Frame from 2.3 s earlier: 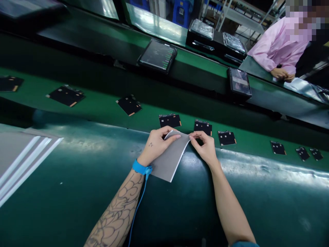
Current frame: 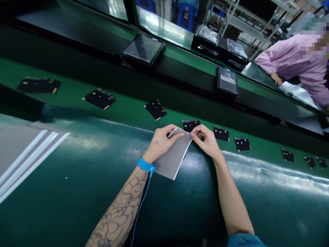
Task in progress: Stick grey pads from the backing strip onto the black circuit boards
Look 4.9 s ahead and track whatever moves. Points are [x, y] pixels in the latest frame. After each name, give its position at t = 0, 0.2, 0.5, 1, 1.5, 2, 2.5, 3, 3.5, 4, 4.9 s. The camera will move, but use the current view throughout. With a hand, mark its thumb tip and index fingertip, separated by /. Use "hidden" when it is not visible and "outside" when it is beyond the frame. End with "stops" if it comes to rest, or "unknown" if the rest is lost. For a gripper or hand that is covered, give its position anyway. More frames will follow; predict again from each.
right hand: [192, 134]/[192, 136] [192, 134]/[192, 136] [197, 131]/[197, 133] [207, 121]/[205, 121] [210, 127]/[210, 128] [211, 129]/[211, 131] [202, 128]/[201, 129] [191, 134]/[191, 136] [216, 130]/[217, 132] [218, 134]/[219, 136] [191, 135]/[190, 135]

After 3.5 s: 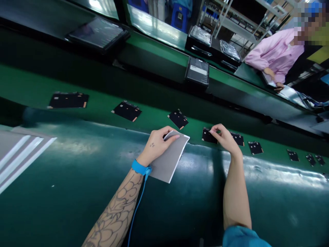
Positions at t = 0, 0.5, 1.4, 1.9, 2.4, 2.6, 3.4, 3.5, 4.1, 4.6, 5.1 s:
black circuit board: [178, 119] [178, 119] [178, 119] [178, 119] [195, 125] [212, 130] stops
right hand: [210, 130]/[212, 132] [213, 133]/[214, 135] [186, 136]/[185, 136] [190, 132]/[190, 134] [197, 132]/[199, 122] [204, 126]/[206, 122] [209, 124]/[209, 125] [210, 124]/[209, 126] [212, 126]/[213, 126] [193, 125]/[192, 125] [182, 133]/[183, 134]

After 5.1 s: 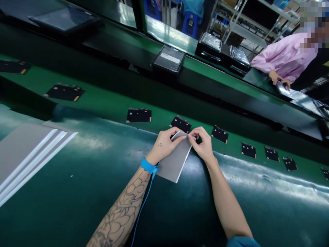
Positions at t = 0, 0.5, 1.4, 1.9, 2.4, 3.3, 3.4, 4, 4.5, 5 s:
black circuit board: [220, 134] [220, 134] [220, 134] [237, 135] [239, 131] [265, 138] stops
right hand: [190, 135]/[190, 137] [191, 133]/[191, 136] [229, 133]/[229, 135] [234, 132]/[234, 132] [245, 132]/[243, 131] [214, 131]/[210, 129] [198, 135]/[196, 134] [190, 137]/[189, 139] [201, 132]/[200, 134] [223, 134]/[223, 135]

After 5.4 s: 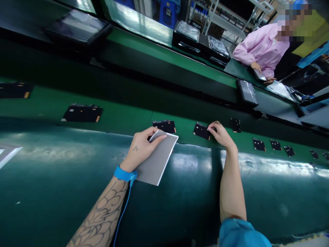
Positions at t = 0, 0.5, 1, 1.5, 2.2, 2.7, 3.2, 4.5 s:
right hand: [209, 128]/[208, 130] [210, 123]/[211, 122] [169, 135]/[168, 135] [170, 135]/[169, 137] [215, 122]/[215, 122] [221, 131]/[221, 133] [220, 130]/[223, 133] [174, 131]/[175, 133]

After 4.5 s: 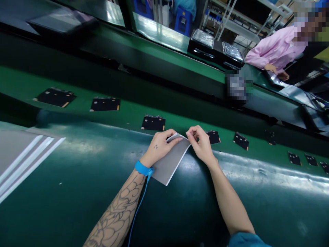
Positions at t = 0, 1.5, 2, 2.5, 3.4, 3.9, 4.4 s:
right hand: [188, 133]/[189, 134] [214, 128]/[214, 129] [216, 130]/[215, 131] [199, 127]/[198, 127] [181, 136]/[180, 137] [185, 133]/[185, 135] [232, 129]/[232, 131]

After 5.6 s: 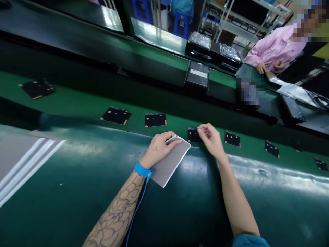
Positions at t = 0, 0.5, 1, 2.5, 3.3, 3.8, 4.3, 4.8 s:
grey pad sheet on white backing: [169, 161] [167, 163] [168, 161] [170, 156] stops
black circuit board: [195, 135] [195, 135] [195, 135] [213, 137] stops
left hand: [180, 139]/[174, 144] [179, 140]/[175, 144] [180, 139]/[175, 144] [176, 134]/[173, 137] [174, 133]/[172, 128] [175, 134]/[172, 129] [175, 134]/[173, 130] [177, 135]/[175, 129]
right hand: [201, 130]/[200, 129] [178, 137]/[178, 138] [195, 129]/[196, 130] [208, 142]/[211, 126] [216, 132]/[216, 133] [217, 132]/[218, 134] [204, 131]/[204, 127] [185, 138]/[185, 136]

